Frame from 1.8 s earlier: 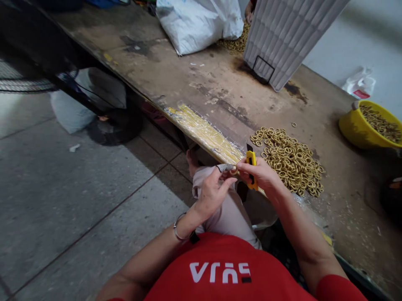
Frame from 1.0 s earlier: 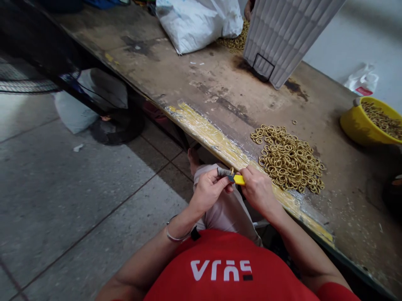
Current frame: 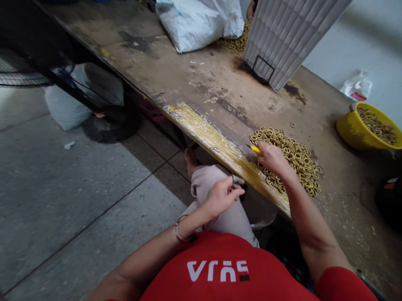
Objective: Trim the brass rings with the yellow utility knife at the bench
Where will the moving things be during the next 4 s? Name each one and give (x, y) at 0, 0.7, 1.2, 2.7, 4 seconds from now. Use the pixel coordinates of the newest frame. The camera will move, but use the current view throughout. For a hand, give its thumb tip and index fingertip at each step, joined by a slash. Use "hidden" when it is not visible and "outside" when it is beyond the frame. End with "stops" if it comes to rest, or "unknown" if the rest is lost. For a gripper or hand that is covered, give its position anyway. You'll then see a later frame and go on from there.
yellow utility knife: (256, 150) (253, 179) (242, 189) (255, 182) (259, 157)
left hand: (244, 190)/(238, 191) (234, 189)/(231, 189) (233, 190)/(232, 191) (239, 185)/(237, 188) (248, 216)/(248, 212)
right hand: (258, 153)/(256, 152) (234, 184)/(235, 181) (246, 189)/(238, 187) (243, 183)/(244, 190) (263, 156)/(260, 158)

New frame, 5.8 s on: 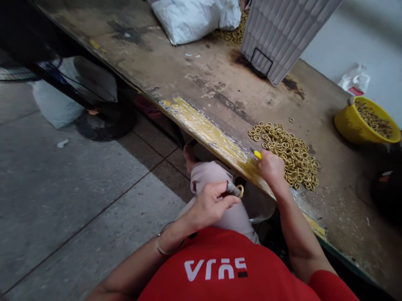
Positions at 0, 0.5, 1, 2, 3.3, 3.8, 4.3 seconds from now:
yellow utility knife: (258, 156) (255, 136) (247, 167) (239, 174) (285, 119) (259, 134) (279, 156)
left hand: (237, 193)/(234, 199) (251, 200)/(247, 194) (232, 172)/(230, 174) (232, 175)/(231, 182) (259, 145)/(253, 135) (257, 152)/(254, 139) (258, 176)/(256, 173)
right hand: (261, 157)/(259, 159) (255, 140)/(255, 141) (233, 163)/(237, 170) (245, 167)/(244, 169) (286, 120)/(285, 120) (263, 134)/(260, 133) (282, 155)/(277, 154)

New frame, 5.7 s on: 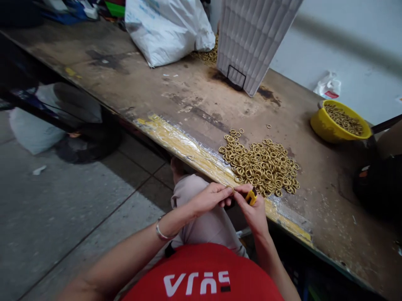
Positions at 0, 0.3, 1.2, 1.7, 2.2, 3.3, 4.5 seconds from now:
yellow utility knife: (252, 197) (247, 201) (231, 215) (249, 196) (238, 182) (232, 206) (238, 193)
brass ring: (232, 190) (227, 194) (222, 204) (228, 226) hidden hidden hidden
left hand: (237, 190)/(230, 204) (231, 198)/(225, 205) (222, 214)/(222, 214) (228, 233)/(221, 241) (234, 225)/(224, 222) (222, 206)/(223, 209) (221, 199)/(221, 198)
right hand: (236, 193)/(233, 192) (231, 198)/(230, 202) (231, 207)/(227, 207) (250, 197)/(244, 194) (240, 184)/(237, 183) (234, 203)/(229, 202) (224, 189)/(230, 195)

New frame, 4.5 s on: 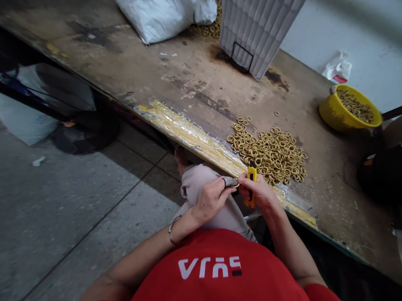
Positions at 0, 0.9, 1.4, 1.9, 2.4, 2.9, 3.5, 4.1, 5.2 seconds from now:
yellow utility knife: (251, 182) (244, 184) (248, 164) (264, 163) (248, 184) (239, 185) (235, 152) (235, 144) (245, 157)
brass ring: (237, 183) (235, 192) hidden hidden hidden hidden hidden hidden hidden
brass ring: hidden hidden hidden (245, 162) (234, 180) (233, 180) hidden hidden hidden
left hand: (233, 188)/(233, 188) (234, 201)/(232, 208) (244, 212)/(237, 210) (233, 177)/(231, 177) (235, 184)/(232, 186) (231, 190)/(229, 194) (243, 209)/(237, 205) (239, 199)/(232, 204) (227, 167)/(224, 167)
right hand: (238, 178)/(242, 184) (253, 185)/(249, 186) (250, 165)/(249, 164) (249, 162)/(247, 165) (238, 180)/(234, 181) (246, 178)/(243, 178) (239, 152)/(237, 152) (236, 144)/(234, 143) (227, 162)/(229, 163)

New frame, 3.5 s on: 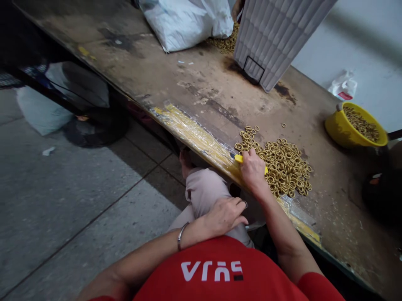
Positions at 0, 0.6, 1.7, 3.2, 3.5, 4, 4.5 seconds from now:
yellow utility knife: (242, 160) (243, 152) (254, 166) (236, 179) (238, 181) (237, 179) (258, 185)
brass ring: hidden hidden (235, 172) (220, 167) (222, 168) (222, 169) (239, 193)
left hand: (247, 218)/(241, 213) (244, 207)/(236, 212) (237, 175)/(233, 174) (221, 167)/(217, 173) (221, 166)/(214, 174) (224, 172)/(223, 171) (242, 199)/(238, 201)
right hand: (246, 160)/(244, 160) (243, 151)/(242, 150) (236, 170)/(238, 170) (231, 172)/(228, 175) (229, 175)/(226, 176) (243, 175)/(238, 177) (258, 187)/(251, 180)

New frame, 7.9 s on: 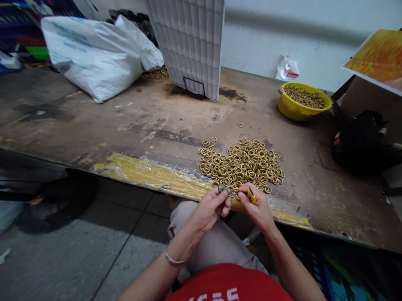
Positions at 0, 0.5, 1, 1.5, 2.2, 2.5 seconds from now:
yellow utility knife: (252, 196) (234, 218) (303, 233) (280, 191) (242, 233) (242, 236)
brass ring: (238, 196) (227, 199) (225, 207) (223, 216) (230, 225) (233, 228)
left hand: (231, 192)/(225, 199) (229, 196)/(221, 205) (218, 192)/(211, 203) (222, 222)/(226, 222) (231, 235)/(229, 238) (232, 237)/(229, 245)
right hand: (240, 193)/(239, 199) (233, 210)/(230, 212) (286, 217)/(284, 224) (267, 191)/(275, 199) (245, 233)/(238, 234) (243, 233)/(239, 236)

